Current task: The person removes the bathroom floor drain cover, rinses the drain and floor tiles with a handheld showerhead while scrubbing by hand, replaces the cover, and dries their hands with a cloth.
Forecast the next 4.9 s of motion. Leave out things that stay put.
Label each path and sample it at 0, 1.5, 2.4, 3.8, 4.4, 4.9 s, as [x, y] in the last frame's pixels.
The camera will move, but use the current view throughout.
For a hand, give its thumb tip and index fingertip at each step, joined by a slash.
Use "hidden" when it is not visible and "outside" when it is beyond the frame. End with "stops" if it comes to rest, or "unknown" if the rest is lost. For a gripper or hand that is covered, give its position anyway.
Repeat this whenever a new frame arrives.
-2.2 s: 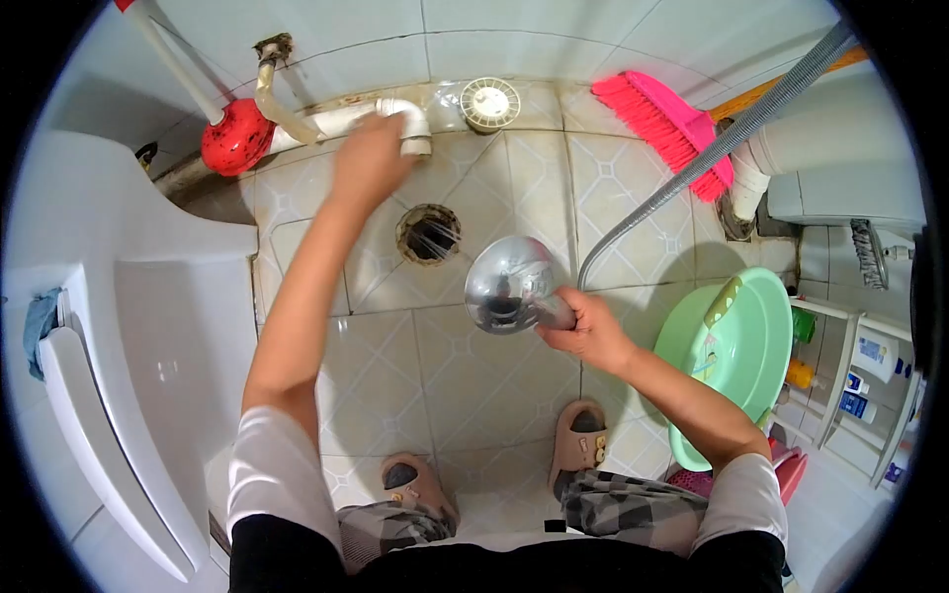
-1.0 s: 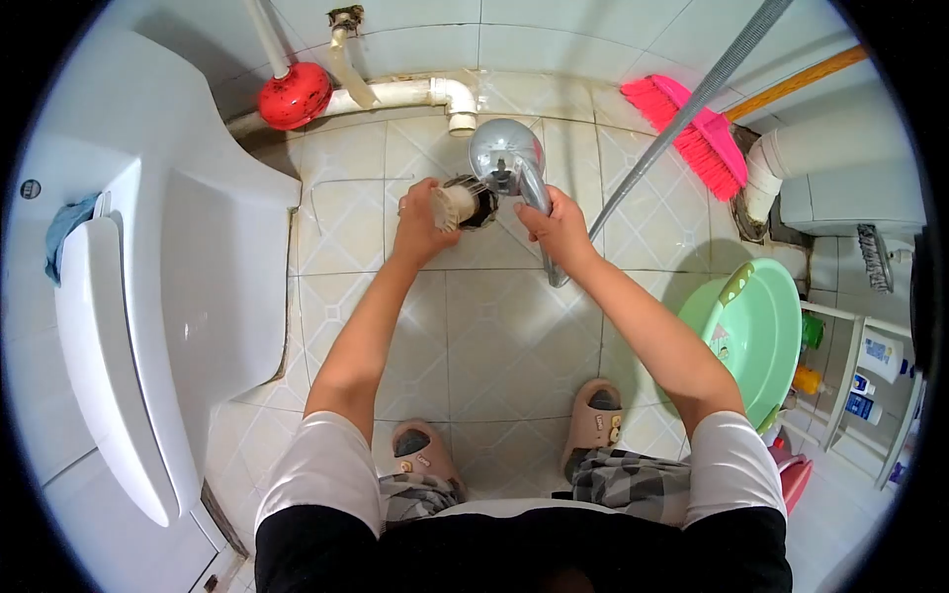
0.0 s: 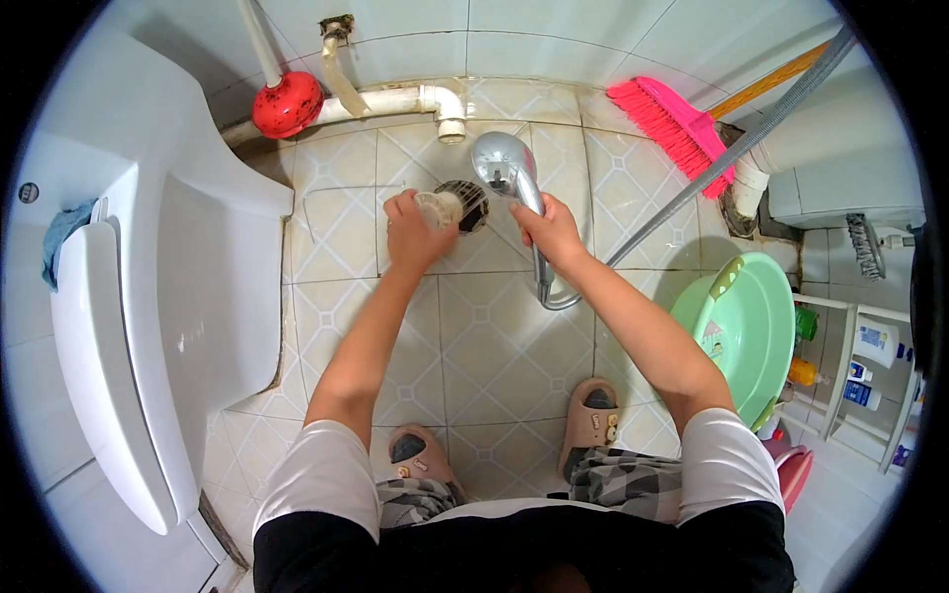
chrome handheld showerhead: [507, 169] [504, 173] [501, 165] [459, 166] [452, 172] [546, 113]
round white drain cover insert: [437, 211] [435, 213] [451, 221] [453, 216] [453, 216] [437, 233]
left hand: [452, 225]/[422, 192] [416, 190]/[436, 216] [440, 245]/[454, 216] [464, 244]/[488, 233] [454, 241]/[485, 229] [459, 262]/[478, 241]
right hand: [510, 207]/[517, 211] [505, 211]/[512, 217] [506, 203]/[514, 209] [478, 198]/[491, 196] [474, 201]/[487, 199] [555, 149]/[572, 156]

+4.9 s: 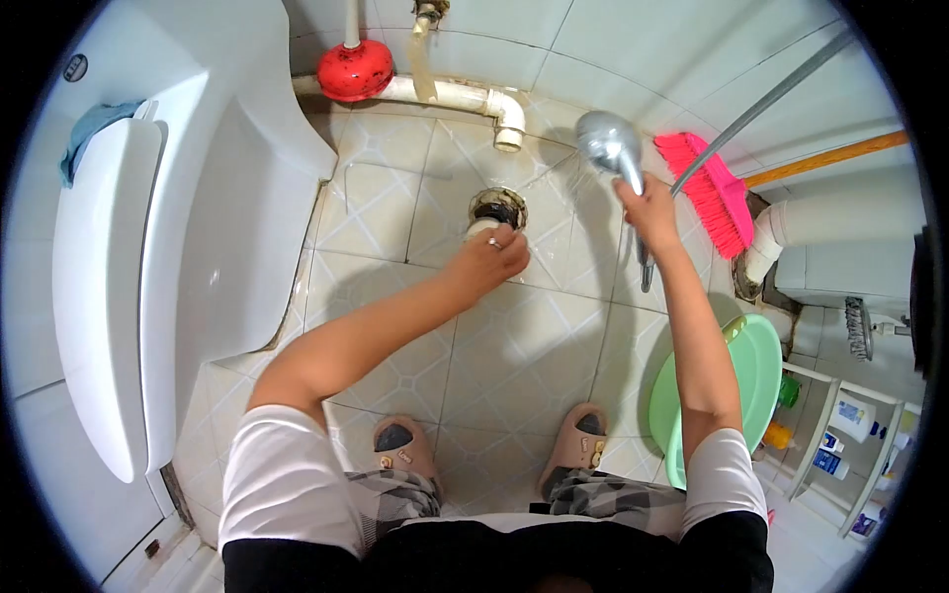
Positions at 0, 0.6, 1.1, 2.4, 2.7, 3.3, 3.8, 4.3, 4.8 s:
chrome handheld showerhead: [612, 148] [575, 51] [439, 48] [664, 120] [636, 197] [543, 328] [563, 200] [575, 190] [582, 187]
round white drain cover insert: [486, 233] [419, 283] [413, 283] [419, 266] [431, 253] [401, 254] [453, 219] [490, 217] [473, 220]
left hand: [497, 265]/[521, 250] [416, 313]/[411, 255] [409, 311]/[399, 253] [418, 289]/[399, 239] [429, 274]/[406, 230] [400, 263]/[375, 239] [453, 215]/[446, 210] [484, 204]/[479, 212] [452, 203]/[471, 216]
right hand: [613, 183]/[624, 192] [576, 75]/[590, 92] [452, 79]/[475, 86] [652, 158]/[658, 171] [632, 244]/[637, 243] [567, 361]/[571, 338] [567, 244]/[574, 241] [574, 234]/[579, 234] [582, 228]/[585, 230]

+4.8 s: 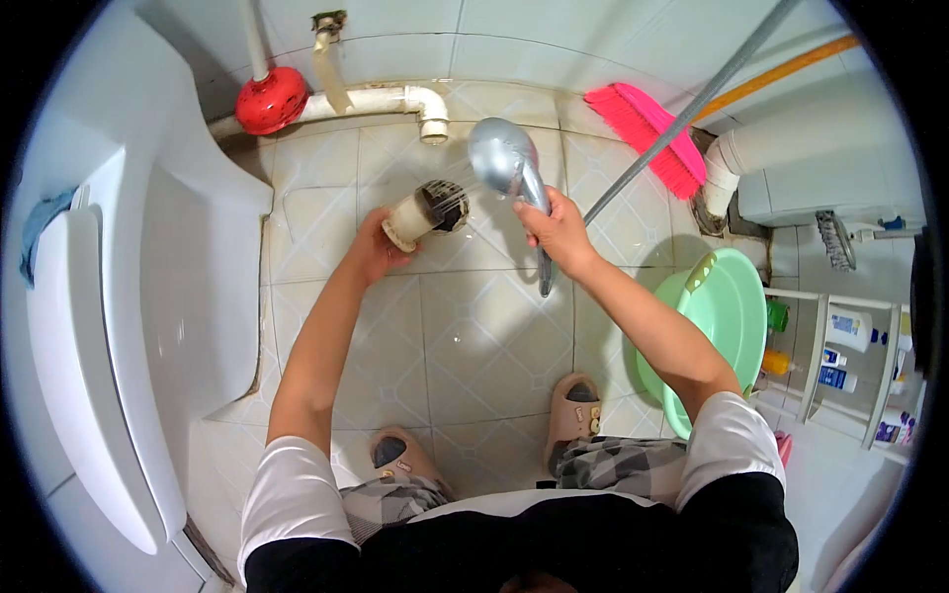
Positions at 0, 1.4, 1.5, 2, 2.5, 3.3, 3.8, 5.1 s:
chrome handheld showerhead: [507, 162] [486, 172] [489, 173] [494, 177] [490, 179] [512, 177] [486, 183] [319, 129]
round white drain cover insert: [412, 219] [445, 203] [444, 203] stops
thin bent wire hook: [316, 187] [316, 187] [316, 187] [316, 187] [316, 187] [316, 187] [316, 187] [303, 226]
left hand: [387, 208]/[410, 216] [454, 227]/[416, 169] [454, 227]/[420, 169] [449, 234]/[428, 174] [421, 224]/[421, 213] [404, 228]/[400, 224] [419, 231]/[419, 212] [291, 241]/[286, 234]
right hand: [516, 202]/[521, 203] [498, 214]/[506, 210] [500, 215]/[508, 210] [504, 220]/[511, 214] [500, 219]/[507, 216] [520, 219]/[527, 215] [494, 228]/[501, 222] [344, 170]/[361, 163]

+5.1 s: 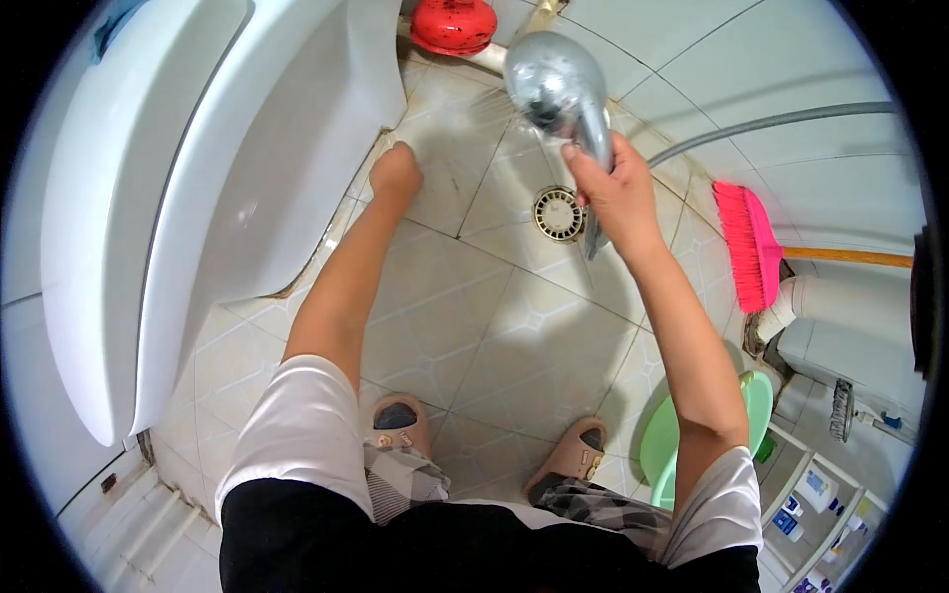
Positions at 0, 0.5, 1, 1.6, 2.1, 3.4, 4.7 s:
chrome handheld showerhead: [559, 92] [510, 147] [624, 211] [662, 260] [658, 259] [687, 259] [665, 277]
thin bent wire hook: [421, 160] [396, 218] [415, 216] [514, 126] [582, 12] hidden hidden
left hand: [406, 168]/[403, 159] [367, 234]/[361, 234] [376, 218]/[381, 208] [469, 129]/[477, 129] outside [500, 226]/[508, 207] [449, 216]/[420, 178]
right hand: [569, 149]/[574, 149] [533, 200]/[539, 194] [640, 268]/[647, 260] [658, 306]/[661, 300] [657, 303]/[658, 291] [673, 301]/[676, 297] [651, 315]/[656, 303]

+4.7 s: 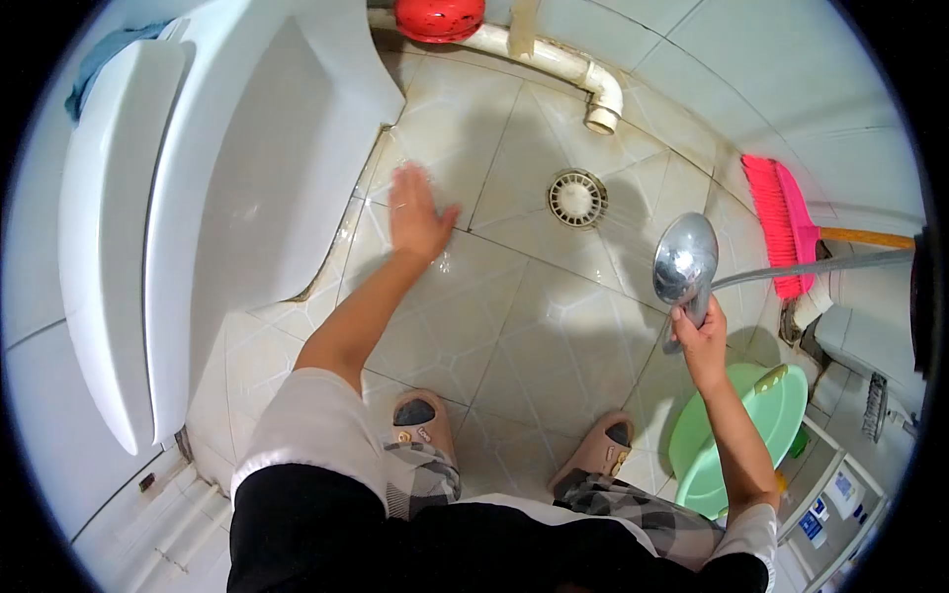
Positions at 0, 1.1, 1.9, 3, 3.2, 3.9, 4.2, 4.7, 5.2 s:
chrome handheld showerhead: [687, 265] [704, 277] [694, 285] [687, 282] [664, 278] [712, 280] [769, 292] hidden hidden
left hand: [458, 209]/[423, 172] [552, 227]/[571, 195] [585, 216]/[594, 177] [533, 242]/[523, 193] [529, 243]/[519, 202] [506, 214]/[505, 217] [432, 340]/[417, 317] unknown
right hand: [672, 309]/[678, 295] [689, 319]/[695, 308] [688, 325]/[695, 313] [679, 320]/[686, 312] [660, 317]/[669, 306] [698, 327]/[705, 324] [754, 367]/[756, 367] unknown

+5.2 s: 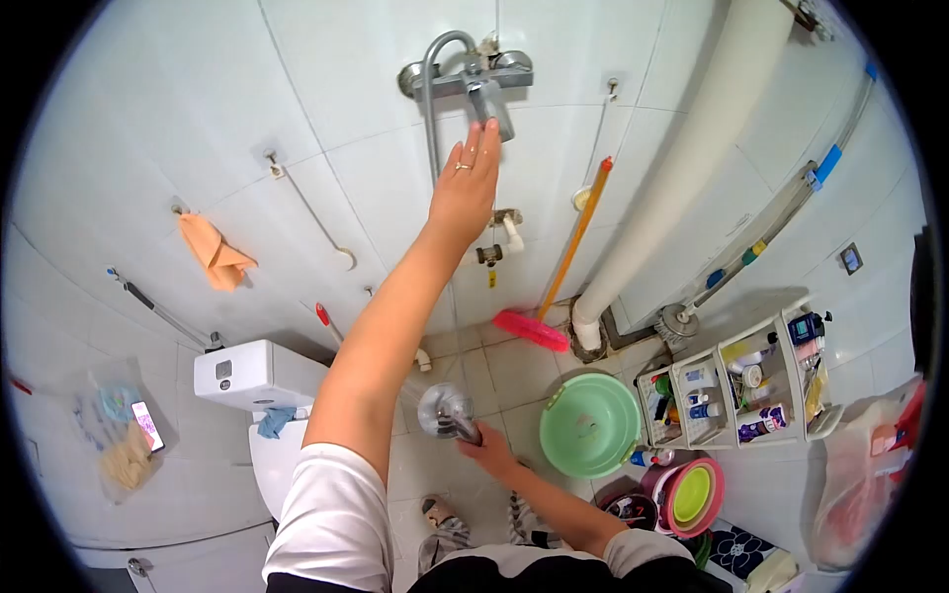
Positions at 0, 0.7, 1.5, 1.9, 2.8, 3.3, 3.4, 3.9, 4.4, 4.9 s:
chrome handheld showerhead: [448, 414] [543, 371] [460, 170] outside [497, 53] hidden hidden hidden hidden hidden
left hand: [481, 175]/[496, 135] [413, 399]/[402, 371] [401, 284]/[371, 244] [400, 34]/[404, 3] [403, 85]/[405, 60] [385, 223]/[381, 222] [400, 281]/[389, 298] [426, 476]/[412, 478] [302, 465]/[292, 450] [302, 454]/[296, 439]
right hand: [458, 441]/[468, 436] [543, 408]/[548, 406] [499, 366]/[494, 341] [579, 454]/[576, 443] [601, 501]/[601, 492] [576, 551]/[579, 541] [568, 559]/[569, 550] [595, 543]/[594, 536] outside outside/[412, 587]

